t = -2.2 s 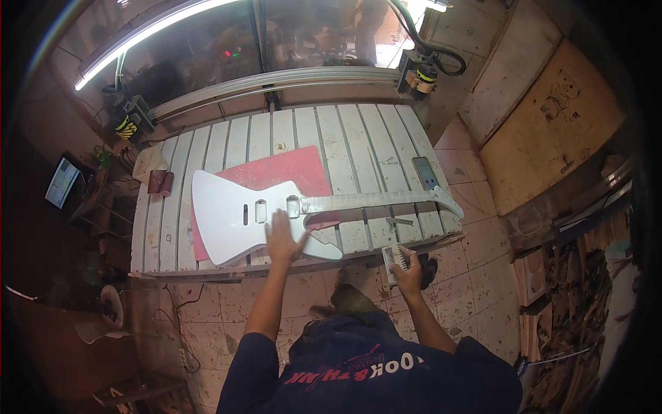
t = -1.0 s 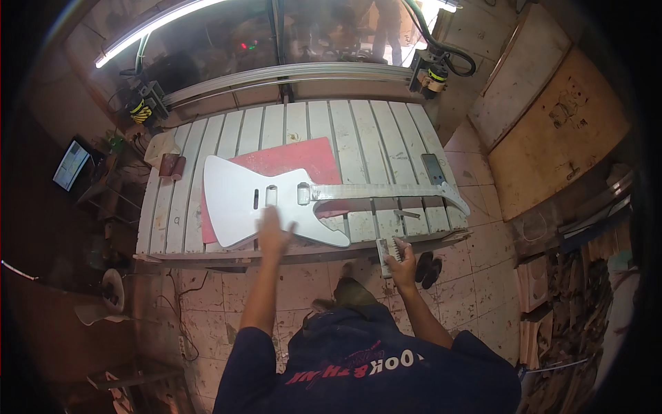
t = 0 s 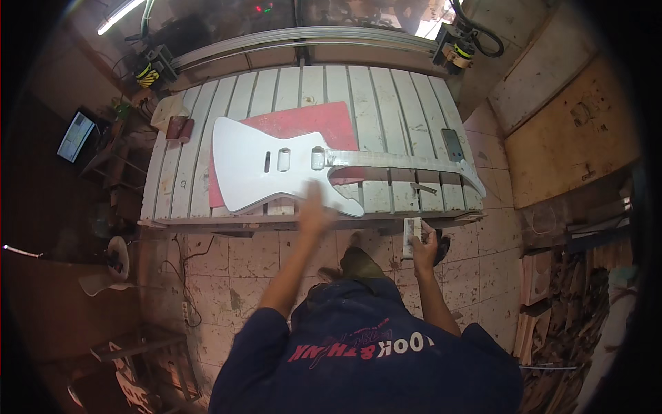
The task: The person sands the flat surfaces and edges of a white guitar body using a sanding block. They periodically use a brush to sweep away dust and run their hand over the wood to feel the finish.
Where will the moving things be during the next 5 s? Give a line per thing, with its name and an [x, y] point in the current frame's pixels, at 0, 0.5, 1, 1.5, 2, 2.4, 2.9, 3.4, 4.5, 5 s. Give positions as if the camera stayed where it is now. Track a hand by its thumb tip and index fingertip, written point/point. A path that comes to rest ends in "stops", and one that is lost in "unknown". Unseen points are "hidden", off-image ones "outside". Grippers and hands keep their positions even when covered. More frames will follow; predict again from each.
sanding block (small brush wrapped in sandpaper): [414, 237] [409, 231] [399, 225] [387, 227] [350, 205] [317, 195] [282, 186] [261, 182] [243, 185] [229, 182]
left hand: [338, 205]/[315, 184] [281, 199]/[255, 186] [293, 199]/[266, 182] [339, 219]/[312, 191] [309, 198]/[281, 183] [242, 180]/[222, 180] [240, 177]/[219, 185] [235, 182]/[224, 185] [232, 188]/[234, 189] [240, 195]/[235, 190]
right hand: [411, 236]/[420, 223] [406, 231]/[415, 217] [397, 226]/[406, 210] [386, 228]/[393, 212] [352, 213]/[349, 193] [318, 200]/[302, 190] [289, 193]/[269, 183] [278, 189]/[260, 182] [251, 189]/[236, 180] [242, 188]/[229, 181]

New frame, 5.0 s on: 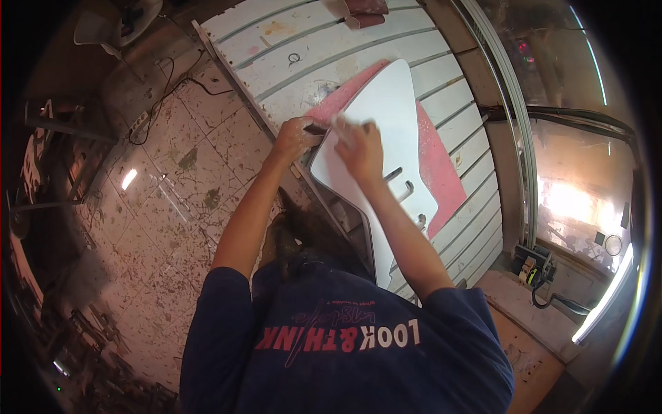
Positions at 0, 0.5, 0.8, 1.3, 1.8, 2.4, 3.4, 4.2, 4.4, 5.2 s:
sanding block (small brush wrapped in sandpaper): [342, 131] [322, 175] [342, 143] [330, 169] [402, 124] [356, 178] [357, 160] [414, 248] [423, 271] [428, 279]
left hand: [327, 141]/[328, 128] [316, 140]/[315, 95] [319, 141]/[316, 93] [319, 141]/[315, 93] [315, 141]/[314, 91] [311, 141]/[312, 94] [306, 139]/[305, 93] [369, 196]/[374, 157] [364, 199]/[373, 163] [359, 185]/[361, 152]
right hand: [343, 152]/[344, 132] [329, 174]/[322, 159] [338, 153]/[338, 141] [341, 171]/[336, 155] [383, 143]/[388, 124] [358, 183]/[363, 161] [352, 167]/[359, 148] [406, 255]/[421, 239] [420, 272]/[433, 262] [427, 284]/[440, 272]

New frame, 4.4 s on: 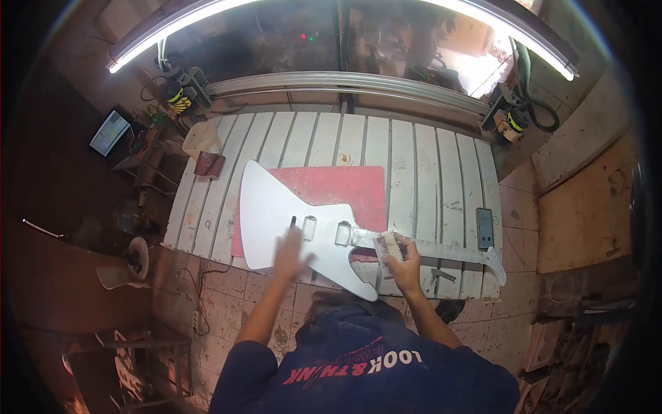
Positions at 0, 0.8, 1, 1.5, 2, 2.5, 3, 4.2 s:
sanding block (small brush wrapped in sandpaper): [388, 252] [393, 254] [400, 257] [401, 256] [404, 254] [419, 252] [396, 256] [339, 308]
left hand: [312, 254]/[294, 229] [297, 250]/[276, 233] [301, 243]/[276, 231] [319, 248]/[293, 232] [371, 266]/[345, 241] [309, 248]/[289, 229] [377, 298]/[372, 271] [328, 300]/[319, 290]
right hand: [383, 256]/[391, 236] [393, 258]/[400, 237] [398, 260]/[406, 239] [398, 259]/[406, 238] [402, 258]/[410, 237] [416, 258]/[425, 239] [398, 260]/[401, 241] [350, 293]/[328, 298]

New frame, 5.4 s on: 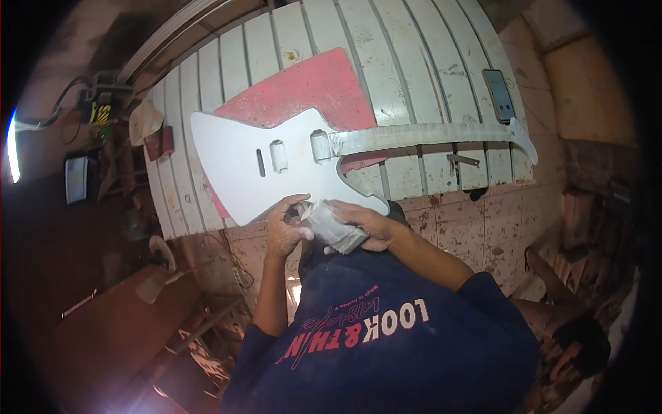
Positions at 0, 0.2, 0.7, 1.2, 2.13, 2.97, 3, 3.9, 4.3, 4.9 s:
sanding block (small brush wrapped in sandpaper): [333, 226] [316, 218] [351, 185] [346, 172] [348, 174] [356, 169] [346, 171] [352, 170] [307, 178] [327, 189]
left hand: [315, 232]/[307, 198] [300, 220]/[294, 178] [275, 133]/[263, 113] [275, 129]/[265, 117] stops
right hand: [334, 209]/[314, 206] [315, 208]/[303, 199] [336, 190]/[346, 171] [333, 182]/[341, 163] [339, 180]/[343, 163] [329, 180]/[334, 158] [323, 181]/[329, 160] [334, 177]/[339, 158] [313, 185]/[316, 165] [321, 198]/[327, 183]

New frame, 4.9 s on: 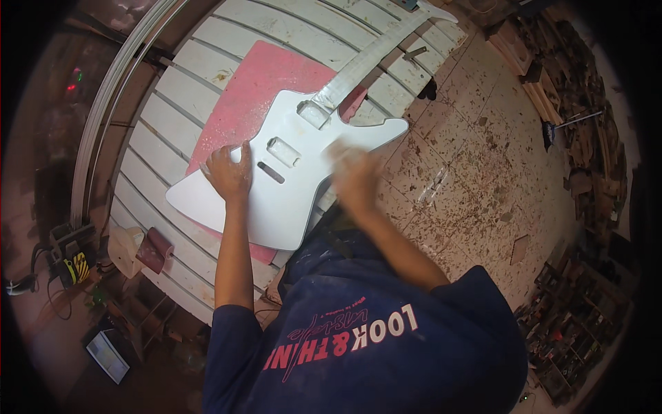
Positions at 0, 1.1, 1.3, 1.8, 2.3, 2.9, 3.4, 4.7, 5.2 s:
sanding block (small brush wrapped in sandpaper): [339, 155] [346, 155] [390, 120] [335, 161] [430, 101] [399, 93] [399, 92] [401, 86] [342, 129]
left hand: [246, 146]/[231, 149] [243, 148]/[229, 149] [242, 148]/[229, 149] [241, 150]/[227, 150] [306, 159]/[266, 149] [343, 133]/[310, 132] [348, 142]/[307, 136] [348, 142]/[310, 141] [259, 169]/[226, 191]
right hand: [340, 169]/[336, 150] [357, 155]/[353, 134] [377, 135]/[378, 115] [341, 167]/[333, 149] [423, 100]/[428, 86] [396, 102]/[391, 80] [395, 102]/[391, 81] [397, 95]/[392, 75] [357, 136]/[338, 138]

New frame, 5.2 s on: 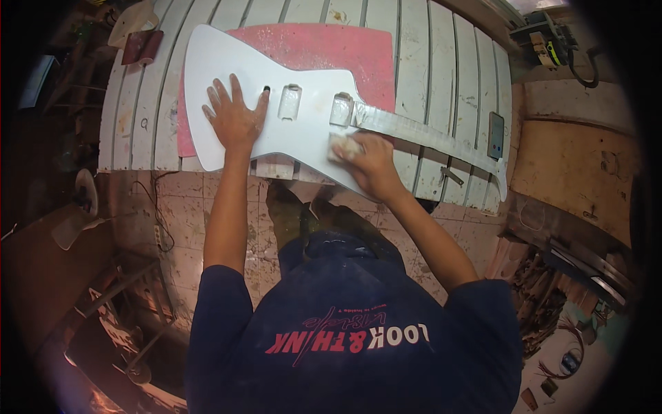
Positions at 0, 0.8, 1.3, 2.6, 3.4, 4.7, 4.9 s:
sanding block (small brush wrapped in sandpaper): [345, 148] [352, 157] [352, 150] [373, 190] [356, 167] [362, 173] [343, 140]
left hand: [266, 95]/[230, 76] [261, 98]/[229, 78] [276, 102]/[259, 78] [270, 100]/[253, 76] [271, 100]/[252, 76] stops
right hand: [346, 165]/[335, 148] [355, 177]/[343, 159] [351, 170]/[342, 152] [369, 199]/[359, 188] [352, 179]/[343, 165] [359, 184]/[349, 169] [345, 164]/[338, 149]

